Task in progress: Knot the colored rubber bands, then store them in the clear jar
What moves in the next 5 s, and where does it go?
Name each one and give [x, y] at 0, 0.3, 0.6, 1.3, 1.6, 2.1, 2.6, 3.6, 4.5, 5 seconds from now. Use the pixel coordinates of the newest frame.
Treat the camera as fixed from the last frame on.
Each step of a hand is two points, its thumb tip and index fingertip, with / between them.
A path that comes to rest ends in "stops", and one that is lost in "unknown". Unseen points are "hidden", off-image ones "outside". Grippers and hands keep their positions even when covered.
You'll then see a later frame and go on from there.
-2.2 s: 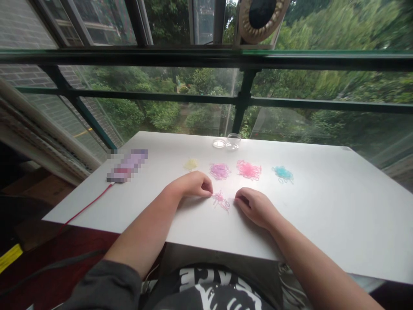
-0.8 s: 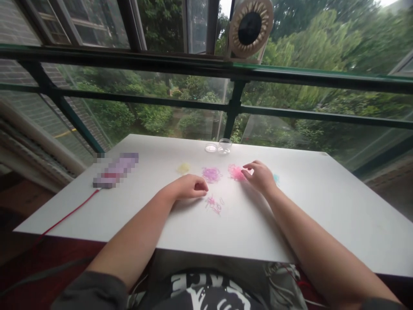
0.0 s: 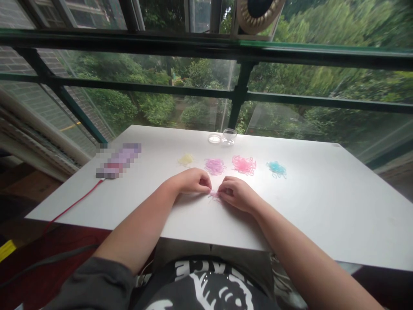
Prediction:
left hand: [209, 192]/[210, 192] [210, 189]/[211, 189] [215, 191]/[217, 190] [218, 193]/[219, 188] [216, 190]/[216, 189] [214, 189]/[213, 189] [213, 189]/[213, 188] [214, 187]/[216, 188] [211, 195]/[213, 194] [208, 191]/[207, 193]
right hand: [222, 194]/[219, 194] [226, 192]/[220, 190] [221, 190]/[221, 191] [223, 189]/[224, 192] [224, 189]/[224, 192] [284, 168]/[281, 171] [275, 171]/[278, 155] [250, 171]/[247, 172] [227, 203]/[223, 194] [229, 198]/[223, 196]

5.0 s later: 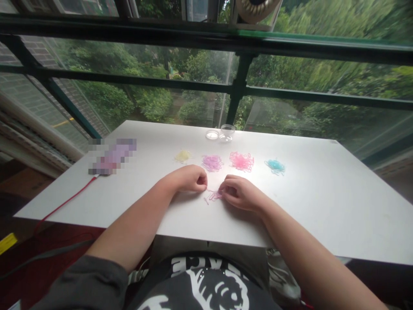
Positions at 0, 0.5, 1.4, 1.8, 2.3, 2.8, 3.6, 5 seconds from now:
left hand: [205, 188]/[204, 190] [209, 190]/[211, 189] [206, 196]/[206, 196] [205, 196]/[206, 199] [179, 155]/[177, 158] [195, 165]/[194, 166] [199, 200]/[201, 199] [204, 193]/[208, 195]
right hand: [226, 195]/[220, 193] [227, 193]/[222, 190] [231, 188]/[227, 188] [231, 188]/[227, 188] [232, 188]/[226, 189] [231, 188]/[227, 189] [235, 184]/[227, 184] [226, 191]/[221, 190]

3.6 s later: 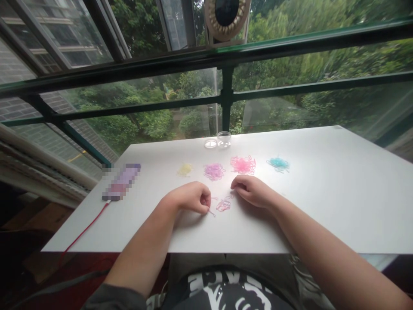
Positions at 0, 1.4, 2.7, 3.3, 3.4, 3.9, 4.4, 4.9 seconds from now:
small cluster of loose pink and purple rubber bands: [223, 205] [224, 204] [222, 210] [220, 207] [219, 207] [217, 207] [227, 201] [233, 204]
left hand: [206, 212]/[208, 210] [210, 204]/[215, 205] [214, 212]/[222, 213] [210, 208]/[218, 210] [210, 208]/[218, 210] [210, 209]/[217, 209] [209, 206]/[217, 208] [218, 201]/[222, 200]
right hand: [240, 189]/[233, 191] [233, 198]/[227, 198] [230, 208]/[222, 208] [231, 205]/[227, 209] [230, 206]/[227, 210] [221, 211]/[218, 213] [236, 191]/[235, 194] [240, 183]/[232, 184]

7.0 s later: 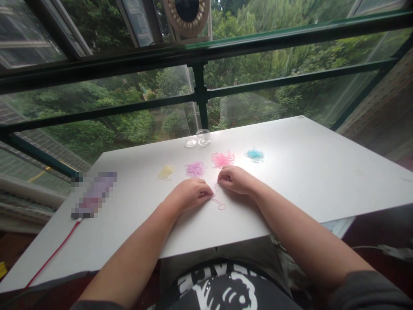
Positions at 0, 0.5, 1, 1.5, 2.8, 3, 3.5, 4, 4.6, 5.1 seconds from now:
left hand: [210, 196]/[213, 197] [208, 191]/[206, 193] [197, 170]/[195, 178] [195, 169]/[196, 169] [190, 190]/[191, 190] [191, 198]/[193, 195] [194, 217]/[200, 200] [204, 210]/[204, 202] [202, 205]/[204, 206] [190, 210]/[199, 197]
right hand: [221, 182]/[219, 183] [221, 181]/[219, 183] [221, 181]/[219, 184] [222, 181]/[219, 184] [229, 173]/[224, 174] [228, 174]/[225, 175] [217, 205]/[211, 201] [231, 218]/[219, 188] [226, 206]/[222, 200] [229, 198]/[224, 197]

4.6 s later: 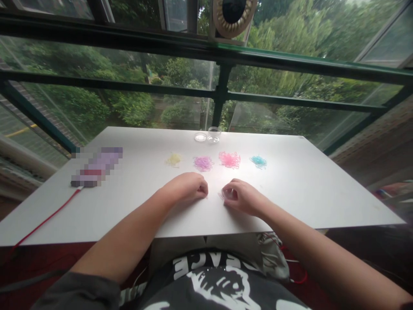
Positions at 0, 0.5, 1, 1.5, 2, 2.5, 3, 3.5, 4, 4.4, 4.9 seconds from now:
left hand: [206, 196]/[207, 198] [196, 198]/[203, 189] [192, 198]/[196, 190] [191, 198]/[193, 194] [193, 197]/[193, 199] [194, 197]/[193, 199] [193, 205]/[199, 189] [202, 196]/[200, 200] [206, 200]/[204, 201] [206, 200]/[204, 202] [228, 160]/[229, 161]
right hand: [227, 202]/[224, 195] [232, 194]/[227, 193] [226, 190]/[223, 193] [221, 178]/[224, 178] [215, 169]/[215, 168] [209, 196]/[208, 195] [221, 189]/[212, 187] [229, 199]/[224, 199] [222, 206]/[213, 203] [222, 200]/[222, 207] [238, 155]/[232, 156]

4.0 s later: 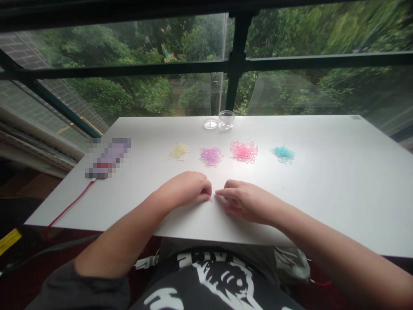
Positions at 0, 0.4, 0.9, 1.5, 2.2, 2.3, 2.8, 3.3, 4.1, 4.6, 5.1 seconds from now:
clear plastic jar: [226, 121] [226, 121] [226, 121] [226, 121] [227, 120] [229, 116] [230, 164] [247, 175] [243, 179] [241, 179] [233, 180]
pile of pink rubber bands: [243, 152] [243, 152] [243, 152] [243, 152] [252, 149] [253, 148] [260, 146] [257, 155] [242, 177] [241, 182] [233, 181]
left hand: [211, 199]/[209, 200] [211, 199]/[209, 200] [241, 152]/[242, 152] [220, 123]/[218, 111] [230, 126]/[226, 111] [233, 122]/[228, 107] [231, 175]/[234, 152] [250, 192]/[247, 164] [249, 192]/[245, 174] [248, 189]/[246, 171] [234, 191]/[234, 163]
right hand: [229, 207]/[218, 203] [229, 200]/[230, 206] [254, 145]/[247, 147] [242, 156]/[244, 134] [235, 149]/[236, 152] [236, 149]/[238, 154] [268, 131]/[268, 139] [261, 141]/[263, 152] [247, 166]/[244, 169] [244, 153]/[240, 163] [253, 145]/[253, 144]

